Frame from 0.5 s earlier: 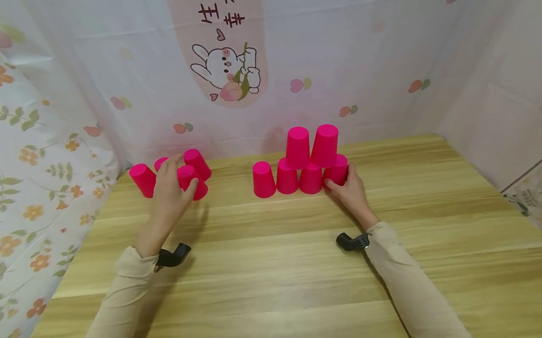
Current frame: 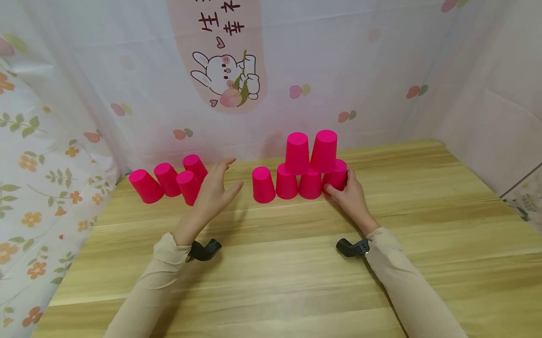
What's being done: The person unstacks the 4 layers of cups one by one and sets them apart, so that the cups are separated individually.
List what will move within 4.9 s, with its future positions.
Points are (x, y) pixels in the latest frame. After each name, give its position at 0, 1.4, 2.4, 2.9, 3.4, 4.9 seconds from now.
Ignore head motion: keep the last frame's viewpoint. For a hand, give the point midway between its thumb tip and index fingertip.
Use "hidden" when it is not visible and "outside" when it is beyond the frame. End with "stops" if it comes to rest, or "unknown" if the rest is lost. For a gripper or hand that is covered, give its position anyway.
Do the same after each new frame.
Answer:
pink plastic cup: (297, 153) (297, 152) (285, 146) (270, 145) (254, 145) (185, 157)
left hand: (241, 171) (298, 147) (284, 142) (269, 141) (253, 141) (180, 153)

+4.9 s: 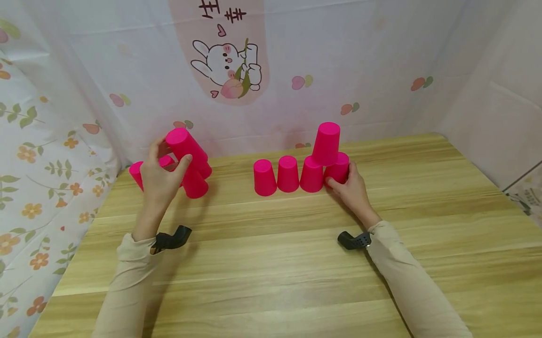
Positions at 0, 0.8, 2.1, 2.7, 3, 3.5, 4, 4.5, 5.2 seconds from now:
pink plastic cup: (186, 150) (155, 164) (169, 188) stops
pink plastic cup: (326, 144) (326, 144) (326, 144) (326, 144) (326, 144) (326, 144) (326, 144) (326, 143) (317, 137)
left hand: (181, 146) (149, 159) (161, 185) (153, 173) (157, 161) (221, 148) (303, 131) (332, 133) (323, 128)

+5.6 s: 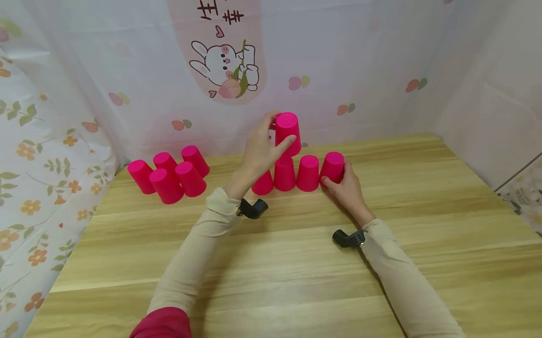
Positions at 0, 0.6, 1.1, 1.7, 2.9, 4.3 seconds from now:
pink plastic cup: (288, 134) (221, 136) (178, 148) (127, 158) (122, 189) (141, 193)
left hand: (291, 126) (220, 127) (175, 138) (122, 148) (115, 180) (124, 180)

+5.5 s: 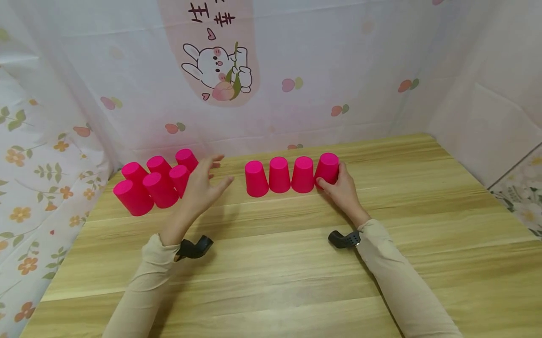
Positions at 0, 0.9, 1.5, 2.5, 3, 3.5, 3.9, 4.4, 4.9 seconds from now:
pink plastic cup: (257, 178) (238, 170) (215, 166) (213, 158) stops
pink plastic cup: (279, 175) (279, 175) (279, 175) (279, 175) (279, 175) (279, 173) (275, 171) (271, 168) (252, 165)
left hand: (230, 167) (235, 161) (212, 156) (232, 148) (276, 167) (278, 171) (275, 169) (271, 165) (251, 160)

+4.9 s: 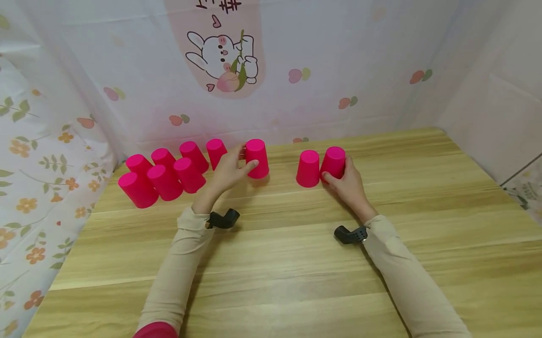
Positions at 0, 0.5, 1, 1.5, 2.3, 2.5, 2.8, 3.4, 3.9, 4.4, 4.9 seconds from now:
pink plastic cup: (257, 159) (236, 156) (234, 163) (223, 164) (215, 169) (217, 171) (216, 172) (211, 168) stops
left hand: (257, 154) (235, 153) (229, 158) (217, 160) (213, 164) (215, 165) (213, 167) (212, 150) (265, 160) (308, 160) (310, 160)

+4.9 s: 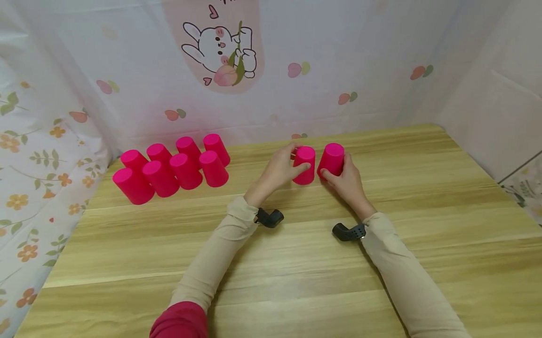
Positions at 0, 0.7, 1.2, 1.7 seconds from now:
pink plastic cup: (304, 165) (256, 168) (240, 172) (238, 170)
pink plastic cup: (331, 161) (331, 160) (323, 153) (264, 143)
left hand: (309, 157) (260, 160) (240, 166) (236, 163)
right hand: (333, 162) (333, 161) (325, 152) (266, 143)

